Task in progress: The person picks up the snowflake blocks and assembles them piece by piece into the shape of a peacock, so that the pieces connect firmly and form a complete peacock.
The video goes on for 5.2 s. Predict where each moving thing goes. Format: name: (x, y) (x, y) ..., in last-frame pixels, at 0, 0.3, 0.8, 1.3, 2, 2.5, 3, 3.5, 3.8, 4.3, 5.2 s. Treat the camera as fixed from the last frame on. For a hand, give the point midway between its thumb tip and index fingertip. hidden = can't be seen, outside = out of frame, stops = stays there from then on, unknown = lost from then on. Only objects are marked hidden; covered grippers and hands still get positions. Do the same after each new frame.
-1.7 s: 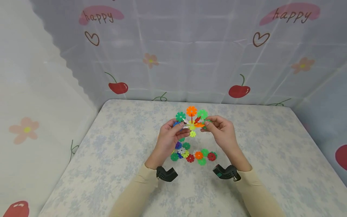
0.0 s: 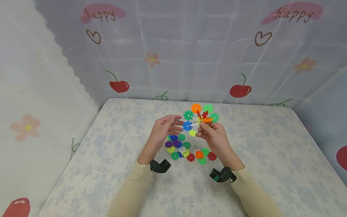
purple snowflake block: (169, 144) (171, 140) (176, 132) (181, 124) (183, 126) (184, 127) (184, 127) (185, 134) stops
purple snowflake block: (177, 144) (177, 144) (177, 144) (177, 144) (177, 144) (177, 144) (176, 142) (176, 127) (182, 127) (182, 130) (183, 131)
left hand: (181, 119) (175, 136) (172, 144) (181, 125) (184, 128) (186, 128) (180, 145) (180, 129) (183, 128) (186, 131) (188, 131)

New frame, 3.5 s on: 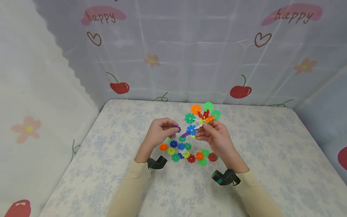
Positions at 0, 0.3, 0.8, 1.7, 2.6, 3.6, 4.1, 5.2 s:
multicolored snowflake block assembly: (202, 119) (201, 119) (201, 121) (200, 121) (202, 119) (200, 120) (200, 120) (199, 129)
purple snowflake block: (185, 135) (185, 136) (185, 138) (185, 137) (185, 134) (186, 137) (186, 137) (192, 151)
purple snowflake block: (176, 128) (182, 128) (182, 132) (183, 133) (183, 129) (183, 132) (183, 131) (192, 147)
dark blue snowflake block: (173, 144) (173, 144) (173, 144) hidden (175, 143) (179, 125) (179, 123) (186, 136)
left hand: (180, 131) (184, 130) (186, 132) (188, 133) (176, 141) (179, 128) (179, 127) (186, 146)
right hand: (205, 125) (206, 126) (205, 127) (204, 128) (205, 125) (206, 127) (205, 127) (206, 133)

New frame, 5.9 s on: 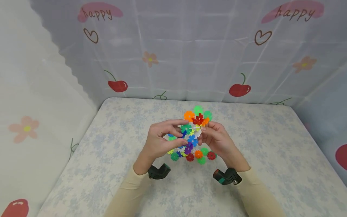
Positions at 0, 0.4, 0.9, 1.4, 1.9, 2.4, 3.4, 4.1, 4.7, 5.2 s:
multicolored snowflake block assembly: (196, 128) (200, 122) (200, 121) (200, 121) (197, 124) (197, 122) (196, 124) (202, 120) (200, 121) (199, 122)
purple snowflake block: (188, 150) (188, 141) (187, 139) (188, 138) (187, 142) (187, 140) (188, 142) (191, 137) (191, 140) (191, 141)
purple snowflake block: (189, 146) (188, 137) (187, 136) (187, 134) (185, 138) (184, 136) (185, 137) (188, 132) (187, 134) (187, 136)
dark blue snowflake block: (183, 134) (184, 130) (184, 129) (184, 129) (182, 133) (182, 129) (182, 132) (187, 126) (186, 129) (185, 131)
light blue snowflake block: (180, 145) (180, 145) (180, 145) (180, 145) (180, 150) (175, 123) (179, 128) (183, 123) (181, 125) (181, 128)
yellow snowflake block: (171, 129) (171, 129) (171, 129) (171, 129) (171, 129) (171, 129) (171, 129) (171, 129) (173, 136) (171, 129)
left hand: (186, 141) (184, 137) (182, 134) unknown
right hand: (204, 132) (206, 126) (206, 124) (207, 124) (205, 127) (205, 127) (205, 128) (210, 124) (209, 125) (209, 126)

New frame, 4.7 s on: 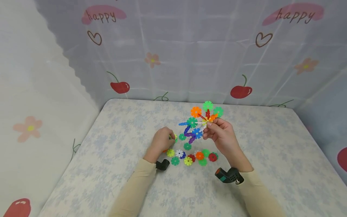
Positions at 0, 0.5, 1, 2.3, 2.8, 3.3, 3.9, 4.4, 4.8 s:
multicolored snowflake block assembly: (202, 122) (201, 123) (200, 127) (199, 128) (199, 130) (202, 129) (203, 126) (202, 127) (198, 129)
purple snowflake block: (192, 140) (192, 141) (195, 147) (197, 147) (199, 150) (203, 149) (205, 145) stops
purple snowflake block: (189, 134) (189, 137) (191, 143) (192, 141) (194, 145) (197, 146) (199, 143) (202, 145) (200, 146)
dark blue snowflake block: (187, 129) (187, 131) (188, 137) (189, 138) (189, 140) (193, 140) (196, 140) (195, 141) (193, 142)
light blue snowflake block: (183, 124) (183, 126) (184, 133) (186, 133) (186, 135) (191, 136) (192, 136) (192, 138) (190, 139)
yellow snowflake block: (174, 137) (173, 130) (181, 126) (184, 127) (184, 128) (187, 130) (188, 129) (189, 132) (190, 133)
left hand: (176, 140) (173, 129) (180, 127) (183, 127) (183, 129) (186, 129) (187, 130) (189, 133) (191, 136)
right hand: (210, 125) (210, 127) (211, 130) (211, 130) (211, 130) (214, 128) (206, 126) (204, 128) (200, 130)

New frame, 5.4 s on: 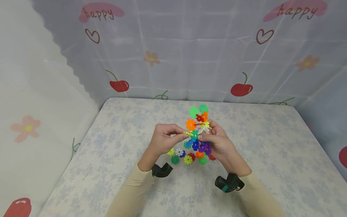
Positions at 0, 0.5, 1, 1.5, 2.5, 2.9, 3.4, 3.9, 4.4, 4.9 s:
multicolored snowflake block assembly: (198, 129) (199, 127) (197, 126) (190, 128) (199, 119) (202, 115) (203, 115) (200, 123) (195, 128) (195, 127)
purple snowflake block: (208, 149) (206, 147) (196, 145) (182, 150) (187, 135) (188, 129) (189, 131) (198, 143) (196, 149) (194, 149)
purple snowflake block: (202, 147) (201, 145) (192, 142) (179, 144) (185, 130) (187, 125) (188, 125) (193, 139) (191, 146) (189, 145)
dark blue snowflake block: (196, 145) (196, 142) (187, 136) (177, 137) (183, 126) (187, 120) (187, 121) (190, 133) (187, 142) (186, 141)
light blue snowflake block: (189, 143) (189, 140) hidden hidden (182, 119) (186, 113) (185, 114) (185, 129) (181, 138) (180, 136)
yellow snowflake block: (188, 134) (189, 132) (183, 125) (176, 123) (185, 113) (190, 107) (190, 108) (186, 122) (181, 130) (180, 128)
light blue snowflake block: (177, 139) (177, 139) (177, 139) (177, 139) (177, 139) (177, 139) (174, 135) (172, 120) (177, 123) (178, 122)
left hand: (189, 136) (190, 134) (188, 125) (179, 124) (181, 117) (179, 139) (174, 140) (173, 123) (177, 125) (177, 124)
right hand: (200, 129) (202, 128) (202, 126) (199, 131) (207, 123) (210, 121) (211, 121) (211, 123) (206, 128) (206, 128)

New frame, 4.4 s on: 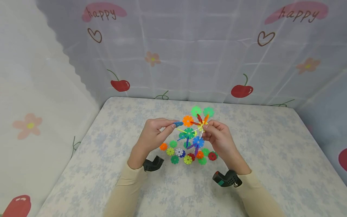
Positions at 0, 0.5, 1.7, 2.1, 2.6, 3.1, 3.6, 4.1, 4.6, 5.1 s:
multicolored snowflake block assembly: (196, 128) (196, 128) hidden (199, 140) (197, 136) (197, 120) (197, 120) (196, 122) (195, 123) (192, 129)
purple snowflake block: (196, 149) (195, 149) hidden (211, 162) (203, 158) (184, 134) (184, 136) (183, 138) (183, 140) (189, 151)
purple snowflake block: (191, 146) (189, 145) hidden (205, 159) (196, 155) (182, 129) (182, 130) (181, 133) (181, 134) (185, 147)
dark blue snowflake block: (187, 142) (186, 141) hidden (198, 155) (192, 150) (181, 126) (182, 127) (180, 128) (180, 129) (181, 142)
light blue snowflake block: (181, 138) (180, 136) hidden (190, 153) (185, 147) (179, 120) (179, 120) (178, 122) (177, 123) (177, 137)
yellow snowflake block: (181, 130) (181, 128) hidden (187, 144) (184, 140) (183, 114) (183, 113) (182, 116) (180, 117) (177, 130)
light blue snowflake block: (178, 124) (179, 123) (184, 134) (187, 135) (185, 130) (187, 110) (187, 110) (184, 112) (182, 113) (179, 125)
light green snowflake block: (173, 144) (173, 144) (173, 144) (173, 144) (173, 144) (173, 144) (173, 144) (176, 147) (177, 146) (169, 119)
left hand: (178, 125) (178, 125) (183, 132) (184, 134) (184, 127) (177, 122) (178, 149) (176, 149) (177, 148) (170, 119)

